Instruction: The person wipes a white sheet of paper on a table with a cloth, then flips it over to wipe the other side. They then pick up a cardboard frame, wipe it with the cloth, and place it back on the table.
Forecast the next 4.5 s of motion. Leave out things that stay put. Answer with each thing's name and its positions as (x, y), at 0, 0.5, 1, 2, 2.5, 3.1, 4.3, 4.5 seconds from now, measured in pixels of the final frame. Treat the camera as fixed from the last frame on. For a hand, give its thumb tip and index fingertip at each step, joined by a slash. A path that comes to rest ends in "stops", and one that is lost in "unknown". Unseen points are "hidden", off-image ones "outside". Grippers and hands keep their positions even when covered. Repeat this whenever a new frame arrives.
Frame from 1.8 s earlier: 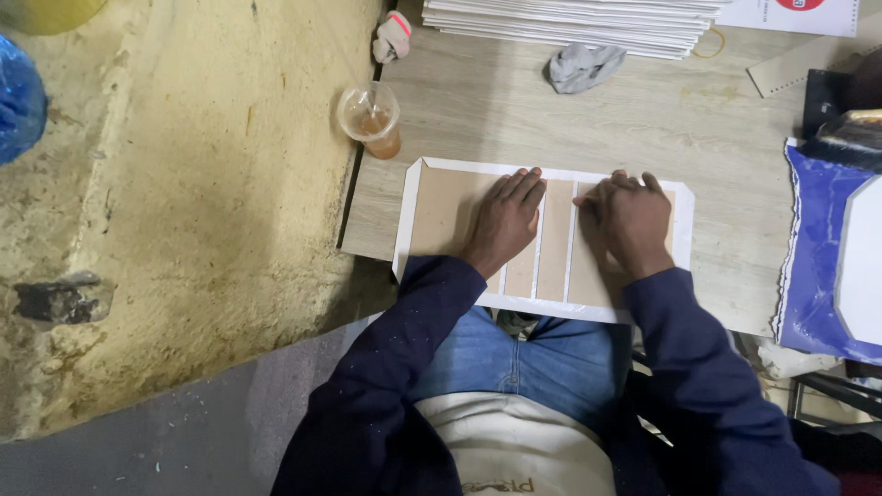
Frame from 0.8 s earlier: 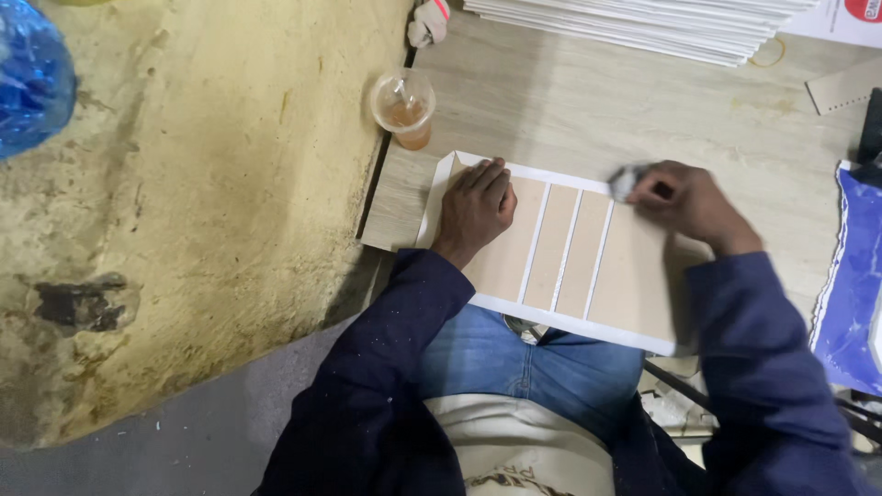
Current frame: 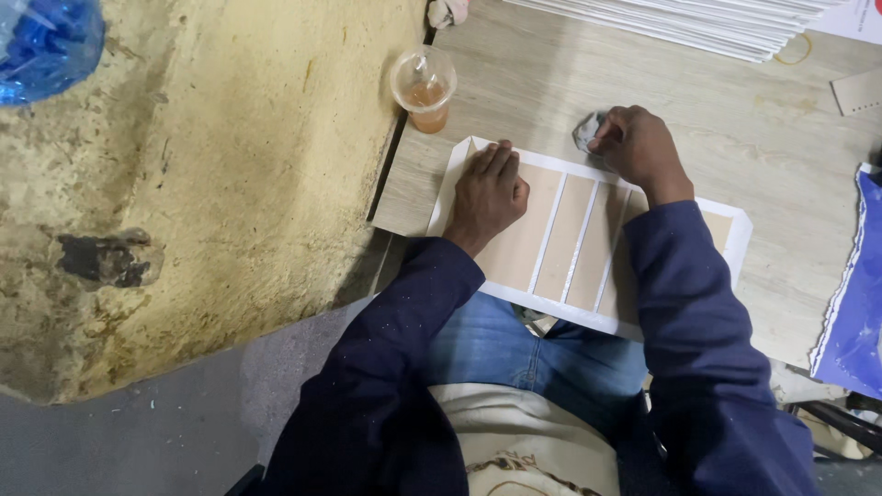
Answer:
cardboard panel covered in white paper: (579, 240) (585, 242) (567, 261) (661, 223) (596, 211) (586, 220) stops
grey cloth: (593, 134) (611, 168) (805, 91) stops
left hand: (514, 176)/(516, 156) (517, 187)/(516, 185) (484, 301)/(477, 289) (535, 282)/(536, 264) (523, 135)/(517, 128) (589, 174)/(595, 164) (608, 178)/(625, 151) (627, 184)/(641, 155)
right hand: (594, 143)/(595, 139) (624, 188)/(614, 181) (639, 211)/(668, 212) (832, 122)/(839, 87) (738, 186)/(745, 177) (600, 172)/(617, 159) (633, 182)/(681, 177) (690, 155)/(698, 149)

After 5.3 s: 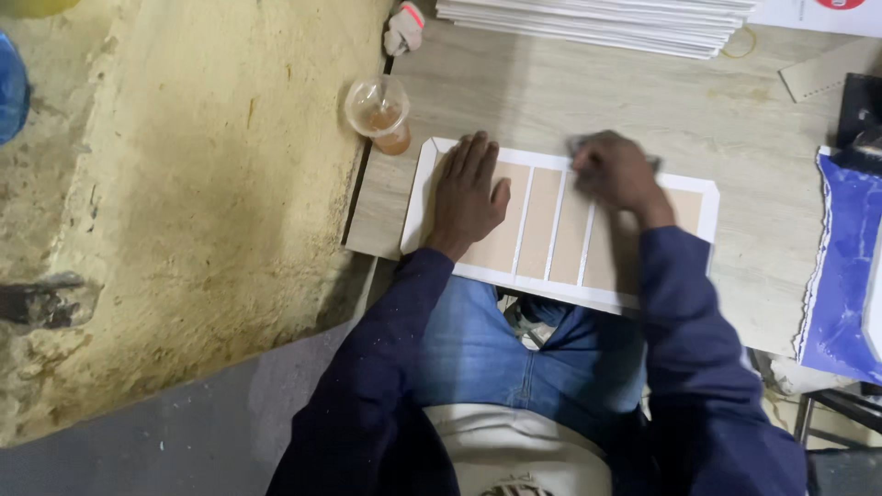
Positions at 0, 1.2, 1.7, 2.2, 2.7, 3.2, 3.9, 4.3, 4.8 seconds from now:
cardboard panel covered in white paper: (558, 226) (553, 232) (524, 296) (530, 302) (534, 287) (536, 273) (525, 272) stops
grey cloth: (587, 149) (437, 159) (539, 110) stops
left hand: (503, 182)/(494, 147) (489, 201)/(494, 202) (447, 291)/(418, 282) (437, 196)/(446, 218) (451, 175)/(464, 197) (472, 141)/(481, 167) (466, 130)/(476, 132) (457, 134)/(472, 135) (468, 140)/(476, 136)
right hand: (578, 184)/(581, 171) (461, 146)/(459, 146) (546, 236)/(566, 224) (558, 166)/(567, 184) (652, 128)/(636, 125) (601, 184)/(593, 190) (627, 136)/(630, 133) (624, 141)/(621, 138) (632, 139)/(637, 160)

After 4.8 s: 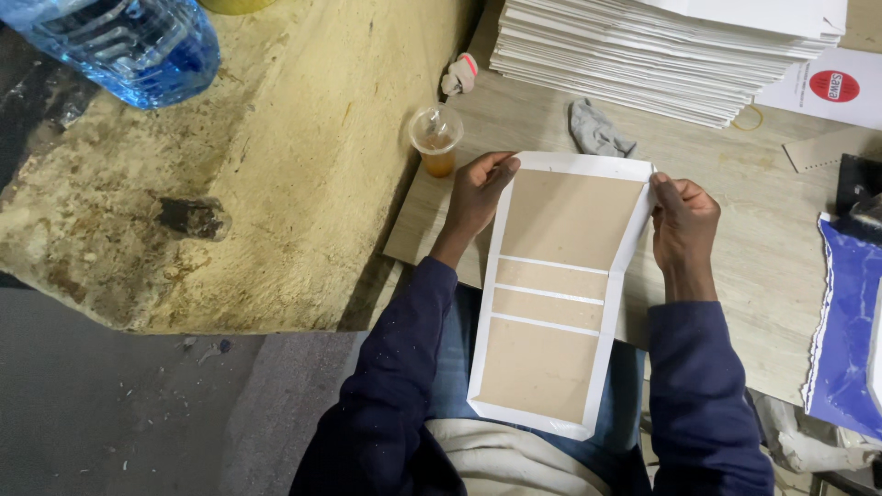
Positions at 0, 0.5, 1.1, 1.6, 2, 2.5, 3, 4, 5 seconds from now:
cardboard panel covered in white paper: (551, 293) (553, 293) (551, 294) (558, 294) (549, 295) (555, 293) (552, 294) (582, 286) (583, 306)
grey cloth: (597, 131) (597, 131) (597, 131) (597, 131) (597, 131) (597, 131) (562, 119) (743, 177) (743, 177)
left hand: (515, 163)/(520, 162) (508, 176)/(514, 166) (515, 176)/(516, 183) (516, 166)/(518, 167) (527, 193)/(524, 189) (527, 200)/(525, 192) (533, 198)/(540, 183) (500, 187)/(505, 170) (538, 173)/(541, 160)
right hand: (656, 180)/(659, 198) (663, 182)/(668, 200) (667, 195)/(665, 210) (627, 186)/(626, 183) (532, 198)/(544, 179) (558, 210)/(600, 183) (553, 151)/(549, 141) (507, 344)/(510, 338) (670, 193)/(668, 189)

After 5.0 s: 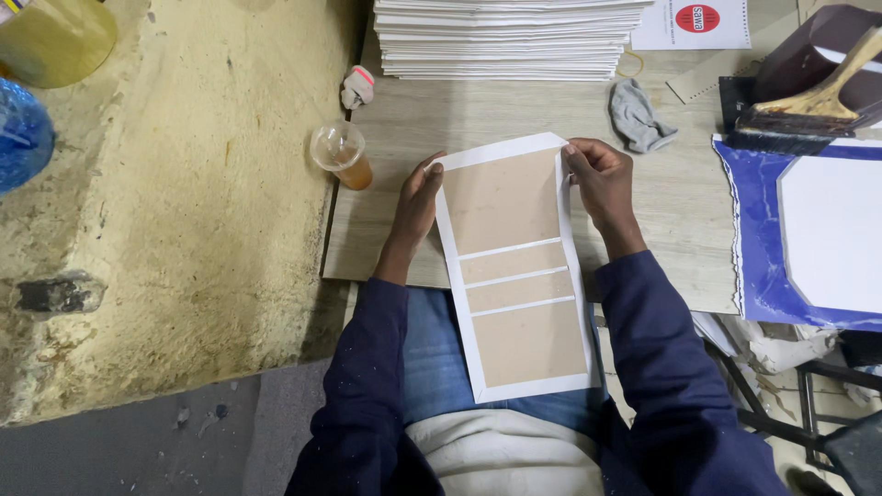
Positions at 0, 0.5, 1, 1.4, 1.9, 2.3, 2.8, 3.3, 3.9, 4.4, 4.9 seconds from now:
cardboard panel covered in white paper: (517, 274) (496, 277) stops
grey cloth: (638, 118) (638, 118) (638, 118) (638, 118) (638, 118) (638, 118) (638, 118) (638, 118) (638, 118) (444, 161) (598, 174)
left hand: (437, 160)/(443, 147) (424, 163)/(438, 158) (421, 174)/(430, 167) (417, 178)/(424, 163) (417, 181)/(423, 206) (426, 177)/(435, 183) (446, 177)/(448, 175) (466, 196)/(466, 168) (462, 201)/(471, 171) (463, 198)/(467, 189) (435, 250)/(437, 262)
right hand: (565, 148)/(563, 145) (568, 160)/(562, 156) (559, 158)/(557, 166) (559, 154)/(557, 163) (562, 159)/(560, 165) (560, 165)/(549, 171) (471, 192)/(483, 166) (474, 198)/(480, 199) (556, 161)/(556, 139) (454, 175)/(449, 168) (594, 190)/(607, 173)

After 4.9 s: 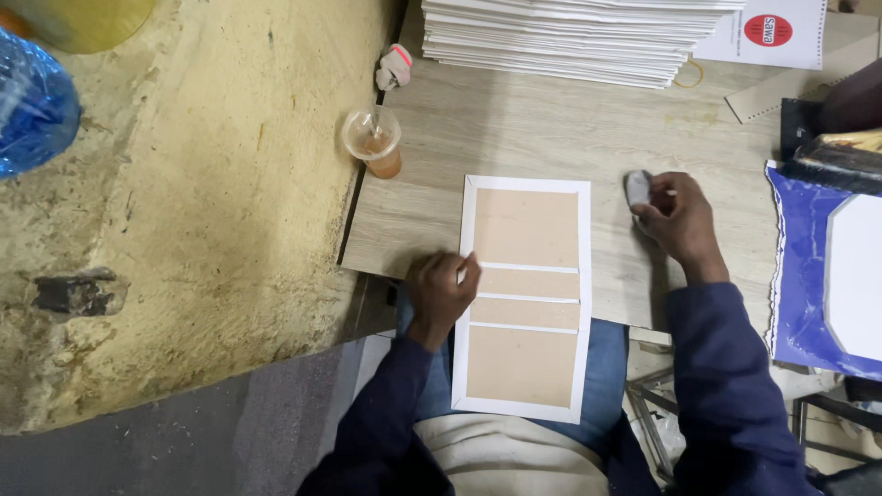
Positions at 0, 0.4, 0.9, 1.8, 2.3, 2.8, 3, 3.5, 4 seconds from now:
cardboard panel covered in white paper: (525, 296) (515, 308) (554, 182) (589, 230) stops
grey cloth: (639, 192) (580, 271) (591, 280) (610, 229) (619, 258) (608, 160) (583, 246) (583, 157) (553, 266)
left hand: (464, 258)/(464, 271) (474, 294)/(468, 302) (562, 222)/(581, 144) (551, 230)/(526, 181) (551, 223)/(520, 180) (555, 230)/(523, 182) (553, 227)/(523, 182) stops
right hand: (634, 209)/(650, 193) (590, 287)/(583, 282) (598, 291)/(596, 291) (621, 223)/(615, 227) (620, 269)/(620, 263) (613, 166)/(606, 171) (584, 259)/(584, 250) (585, 163)/(584, 167) (553, 280)/(555, 274)

